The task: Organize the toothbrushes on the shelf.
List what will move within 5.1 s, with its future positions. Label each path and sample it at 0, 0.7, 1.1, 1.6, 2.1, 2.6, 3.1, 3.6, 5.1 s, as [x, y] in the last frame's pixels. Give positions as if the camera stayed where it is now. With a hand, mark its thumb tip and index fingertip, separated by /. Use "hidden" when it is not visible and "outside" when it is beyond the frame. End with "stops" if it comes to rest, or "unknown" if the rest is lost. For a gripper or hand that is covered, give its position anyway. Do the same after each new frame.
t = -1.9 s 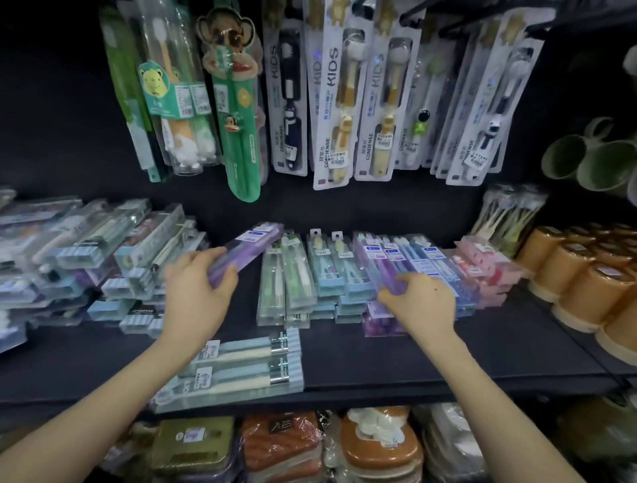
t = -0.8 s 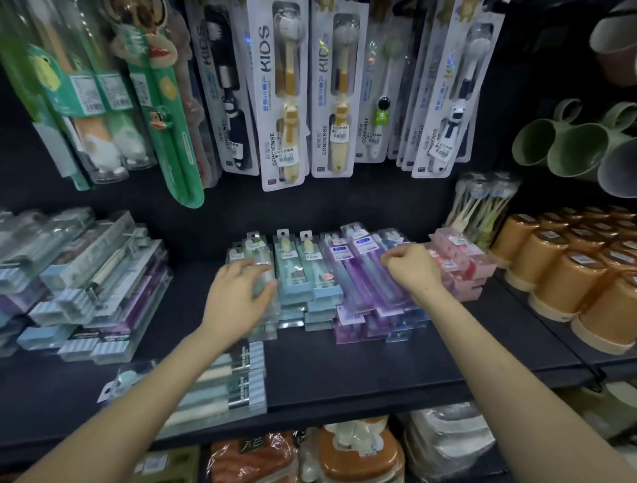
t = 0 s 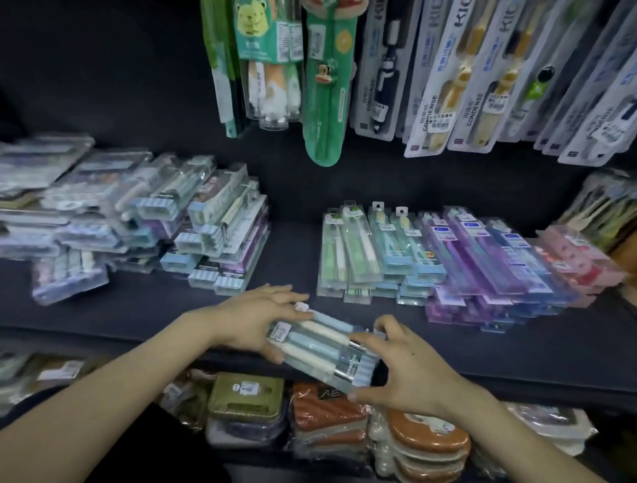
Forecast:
pair of blue twin toothbrush packs: [323, 347] [284, 300] [289, 264] [285, 241] stops
blue striped twin toothbrush pack: [237, 213] [237, 213] [237, 213] [237, 213] [244, 206] [271, 232] [328, 298] [331, 348] hidden
teal single toothbrush pack: [219, 194] [219, 194] [219, 194] [219, 194] [219, 194] [222, 189] [239, 210] [273, 270] [287, 219]
left hand: [288, 358]/[317, 308] [292, 348]/[281, 299] [289, 305]/[283, 269] [258, 261]/[257, 242] [225, 260]/[217, 235] [226, 209]/[197, 190] [219, 238]/[213, 215] [251, 297]/[254, 276] [284, 264]/[274, 233]
right hand: [346, 397]/[343, 328] [288, 344]/[298, 304] [317, 316]/[320, 310] [292, 272]/[300, 260] [231, 209]/[230, 234] [271, 249]/[275, 248] [368, 328]/[361, 304] [373, 373]/[363, 340] [275, 233]/[278, 238]

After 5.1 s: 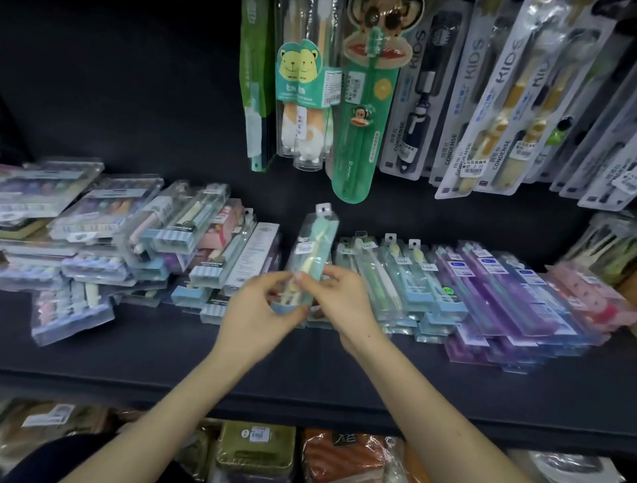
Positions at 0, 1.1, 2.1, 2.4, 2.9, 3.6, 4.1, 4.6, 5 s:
teal single toothbrush pack: [311, 256] [431, 263] [440, 274] stops
blue striped twin toothbrush pack: [253, 256] [253, 256] [262, 252] [236, 236] [230, 230] [279, 230] [347, 250] [363, 253] [404, 273]
blue striped twin toothbrush pack: [224, 254] [224, 254] [243, 236] [246, 240] [252, 249] [246, 292] stops
purple toothbrush pack: hidden [263, 283] [263, 283] [259, 270] [260, 277] [369, 288] [478, 270] [503, 271] [514, 284]
left hand: [309, 303]/[297, 270] [384, 288]/[371, 261] [261, 268]/[243, 288] [235, 240]/[236, 250] [226, 236]/[232, 246] [279, 243]/[272, 263] [336, 265]/[326, 285] [354, 261]/[347, 276] [397, 286]/[410, 294]
right hand: [298, 270]/[300, 274] [433, 273]/[441, 274] [282, 282]/[269, 281] [259, 273]/[265, 270] [253, 288]/[264, 287] [386, 306]/[371, 294] [502, 297]/[498, 273] [476, 285]/[481, 290] [403, 277]/[417, 262]

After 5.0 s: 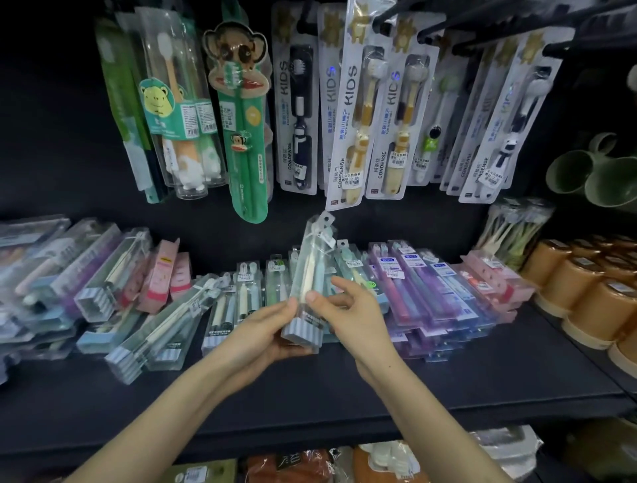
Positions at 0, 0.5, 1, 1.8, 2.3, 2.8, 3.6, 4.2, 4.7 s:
blue striped twin toothbrush pack: [312, 284] [350, 305] [269, 289] [210, 302] [214, 302] stops
blue striped twin toothbrush pack: [167, 329] [167, 329] [182, 306] [154, 297] [190, 296] [259, 268] [253, 290] stops
pink toothbrush box: [159, 275] [159, 275] [159, 275] [159, 275] [159, 275] [159, 275] [159, 268] [164, 278] [187, 279]
pink toothbrush box: [181, 274] [181, 274] [181, 274] [181, 274] [181, 274] [181, 274] [181, 274] [187, 276] [238, 266]
left hand: [301, 299]/[320, 304] [237, 319]/[237, 306] [175, 320]/[171, 300] [153, 296]/[149, 285] [191, 292]/[185, 291] [205, 314]/[198, 303] [139, 302]/[140, 291] [135, 291]/[135, 271] [194, 291]/[171, 287]
right hand: [306, 289]/[326, 272] [343, 323]/[359, 303] [266, 298]/[286, 295] [204, 302]/[222, 314] [176, 323]/[213, 285] [254, 291]/[274, 290] [191, 280]/[205, 275] [189, 280]/[192, 274] [248, 281]/[249, 263]

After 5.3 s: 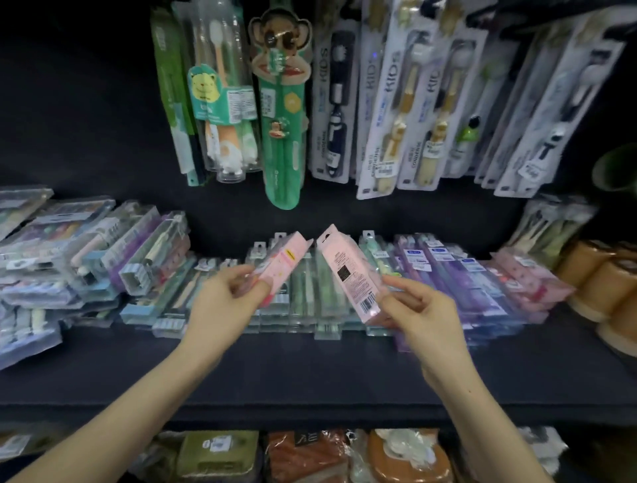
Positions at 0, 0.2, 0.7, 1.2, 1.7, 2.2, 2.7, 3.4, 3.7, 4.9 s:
pink toothbrush box: [278, 267] [359, 264] [440, 241] [473, 244] [552, 267] [525, 260] [515, 265] stops
pink toothbrush box: [351, 274] [459, 286] [527, 266] [535, 265] [546, 289] [546, 289] [546, 289] hidden hidden hidden
blue striped twin toothbrush pack: [210, 308] [210, 308] [210, 308] [210, 308] [210, 308] [210, 308] [210, 308] [210, 308] [209, 313] [206, 342]
left hand: [266, 277]/[255, 261] [346, 278]/[335, 259] [432, 252]/[419, 238] [463, 253]/[451, 238] [559, 306]/[541, 256] [484, 289]/[470, 264] [481, 289]/[471, 264] [442, 270]/[433, 262] [244, 276]/[238, 274] [194, 338]/[184, 325]
right hand: [375, 293]/[378, 278] [481, 315]/[482, 296] [543, 277]/[542, 268] [538, 265]/[528, 257] [553, 267]/[546, 259] [535, 245]/[527, 244] [524, 255]/[517, 255] [494, 244]/[486, 248] [334, 272]/[331, 276] [195, 389]/[219, 343]

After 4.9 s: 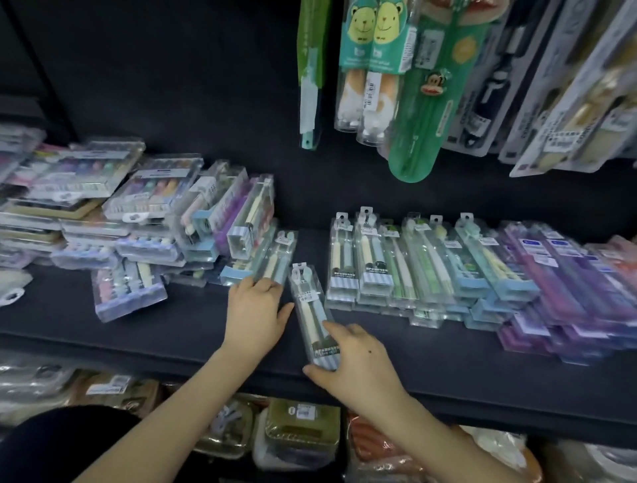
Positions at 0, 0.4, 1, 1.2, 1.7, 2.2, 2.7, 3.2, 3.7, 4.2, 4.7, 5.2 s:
blue striped twin toothbrush pack: [314, 317] [330, 320] [407, 252] [397, 239] [378, 239] stops
blue striped twin toothbrush pack: [278, 261] [274, 281] [346, 240] [351, 242] [347, 247] [347, 247] [347, 247] [347, 247] hidden hidden hidden hidden
blue striped twin toothbrush pack: [252, 216] [252, 216] [252, 216] [252, 216] [252, 216] [251, 212] [300, 253] [299, 289] [344, 245] [350, 235] stops
purple toothbrush pack: [231, 214] [231, 214] [231, 214] [231, 214] [231, 214] [231, 214] [231, 214] [231, 214] [231, 214] [231, 214] [231, 214] [241, 182]
left hand: [286, 309]/[275, 294] [280, 315]/[267, 292] [353, 265]/[334, 247] [364, 273]/[344, 255] [261, 246]/[251, 235] [240, 231]/[228, 243] [281, 296]/[278, 290] [243, 260]/[228, 234] [343, 235]/[348, 241] [347, 219]/[339, 242] [268, 224]/[256, 215] [239, 226]/[234, 212]
right hand: [300, 363]/[317, 318] [328, 362]/[337, 317] [405, 284]/[419, 254] [393, 264]/[406, 242] [376, 250]/[391, 240] [359, 285]/[354, 273] [295, 272]/[310, 249] [301, 302]/[311, 278] [354, 259]/[356, 239] [374, 250]/[382, 236] [348, 234]/[347, 222] [267, 221]/[262, 216]

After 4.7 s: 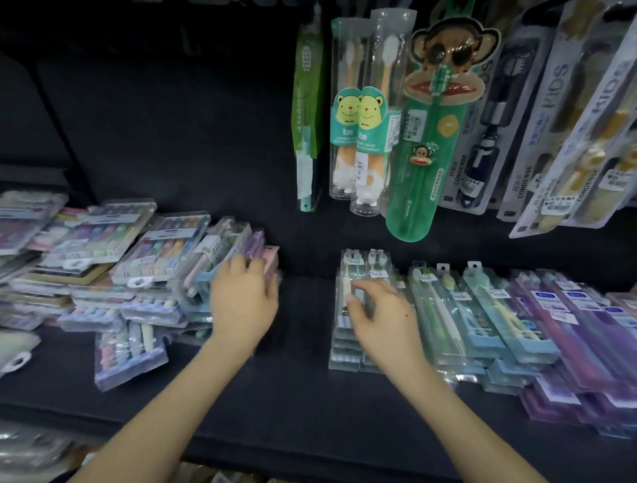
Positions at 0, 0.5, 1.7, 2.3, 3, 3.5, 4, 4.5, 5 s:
purple toothbrush pack: [254, 247] [247, 248] [293, 290] [478, 344] outside outside outside outside [593, 303]
pink toothbrush box: [270, 261] [263, 271] [370, 331] [510, 434] outside outside outside stops
left hand: [269, 283]/[257, 274] [241, 285]/[236, 270] [265, 304]/[259, 310] [441, 349]/[434, 351] [614, 318]/[587, 309] [614, 312]/[608, 308] [609, 341]/[610, 343] [568, 341]/[566, 331] [430, 324]/[430, 310]
right hand: [348, 294]/[348, 279] [270, 277]/[265, 271] [420, 325]/[393, 325] [581, 422]/[585, 417] outside outside outside outside [586, 307]/[611, 297]

